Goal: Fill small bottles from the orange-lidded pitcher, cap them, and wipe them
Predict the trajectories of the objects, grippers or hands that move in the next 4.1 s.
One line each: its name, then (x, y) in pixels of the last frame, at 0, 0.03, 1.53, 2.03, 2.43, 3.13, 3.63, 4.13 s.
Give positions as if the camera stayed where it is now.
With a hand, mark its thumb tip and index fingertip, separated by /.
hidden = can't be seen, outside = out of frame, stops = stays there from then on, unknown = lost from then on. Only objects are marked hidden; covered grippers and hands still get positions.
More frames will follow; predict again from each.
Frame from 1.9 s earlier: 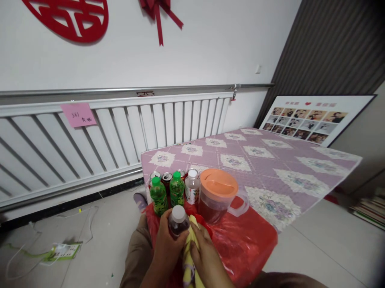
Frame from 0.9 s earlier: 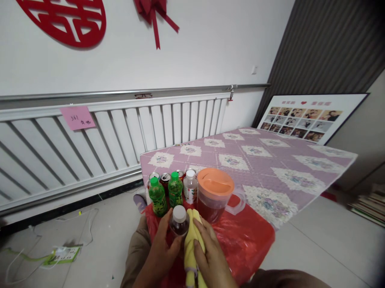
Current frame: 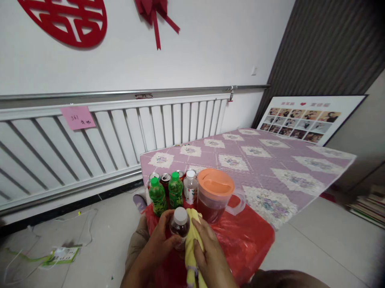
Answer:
yellow cloth: (192, 245) (192, 245) (191, 245) (201, 245) (190, 246) (188, 248) (188, 243) (188, 243)
left hand: (177, 237)/(176, 212) (177, 237)/(175, 211) (182, 234)/(176, 209) (180, 236)/(176, 210) (180, 235)/(174, 210) (180, 231)/(171, 210) (181, 230)/(170, 210) (178, 235)/(168, 213)
right hand: (198, 240)/(191, 219) (198, 240)/(190, 219) (196, 262)/(182, 247) (206, 238)/(201, 221) (193, 241)/(188, 210) (192, 237)/(190, 213) stops

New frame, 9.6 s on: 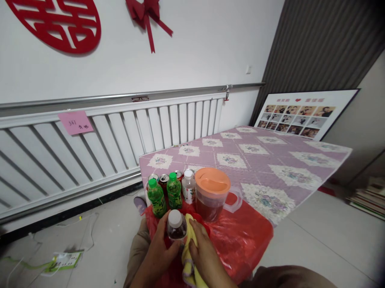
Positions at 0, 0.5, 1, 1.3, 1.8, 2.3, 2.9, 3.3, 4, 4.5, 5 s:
yellow cloth: (188, 250) (187, 240) (188, 245) (186, 238) (189, 246) (191, 242) (188, 240) (189, 247) (190, 241) (189, 243) (187, 250)
left hand: (178, 238)/(171, 212) (178, 235)/(169, 212) (180, 229)/(169, 211) (180, 229)/(168, 211) (179, 230)/(169, 211) (179, 231)/(169, 211) (180, 229)/(168, 211) (179, 231)/(169, 213) (180, 236)/(172, 213) (177, 237)/(171, 213) (178, 233)/(167, 213)
right hand: (193, 240)/(188, 218) (193, 234)/(189, 213) (194, 244)/(191, 221) (192, 237)/(187, 215) (194, 239)/(189, 217) (193, 226)/(184, 207) (196, 242)/(189, 219) (195, 240)/(190, 218) (196, 236)/(189, 214) (196, 238)/(190, 216) (192, 241)/(186, 219)

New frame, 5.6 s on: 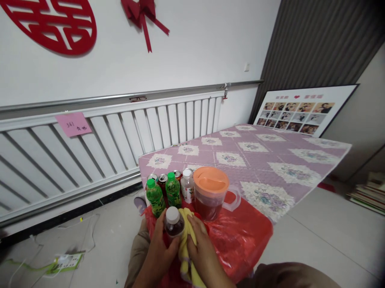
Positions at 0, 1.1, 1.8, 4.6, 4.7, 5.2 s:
yellow cloth: (186, 245) (185, 247) (186, 249) (253, 216) (242, 216) (247, 216)
right hand: (192, 238)/(186, 216) (192, 238)/(186, 217) (191, 239)/(185, 216) (256, 213)/(253, 200) (241, 214)/(238, 204) (253, 222)/(248, 210)

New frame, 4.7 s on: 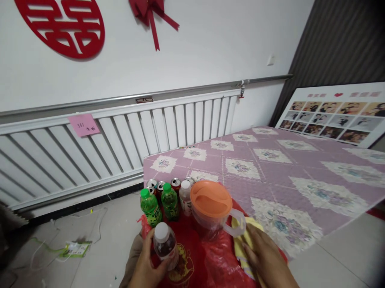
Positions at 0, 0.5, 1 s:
clear bottle with white cap and pink fruit label: (165, 246) (166, 244) (176, 251)
yellow cloth: (247, 244) (251, 247) (256, 251)
left hand: (167, 253)/(156, 229) (170, 247)/(161, 226) (177, 244)/(173, 222)
right hand: (245, 241)/(244, 226) (259, 256)/(254, 238) outside/(193, 245)

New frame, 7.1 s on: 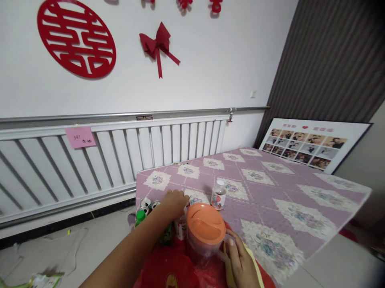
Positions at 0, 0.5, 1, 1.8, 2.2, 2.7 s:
clear bottle with white cap and leafy label: (180, 226) (180, 226) (181, 218) (163, 191) (158, 268) (168, 282)
left hand: (185, 211)/(186, 203) (186, 215)/(185, 209) (183, 209)/(183, 201) (149, 189)/(151, 169) (150, 254)/(156, 227) (168, 277)/(169, 250)
right hand: (229, 238)/(220, 231) (229, 239)/(221, 232) (229, 239)/(221, 231) (228, 238)/(221, 231) (227, 236)/(221, 231) (192, 275)/(191, 255)

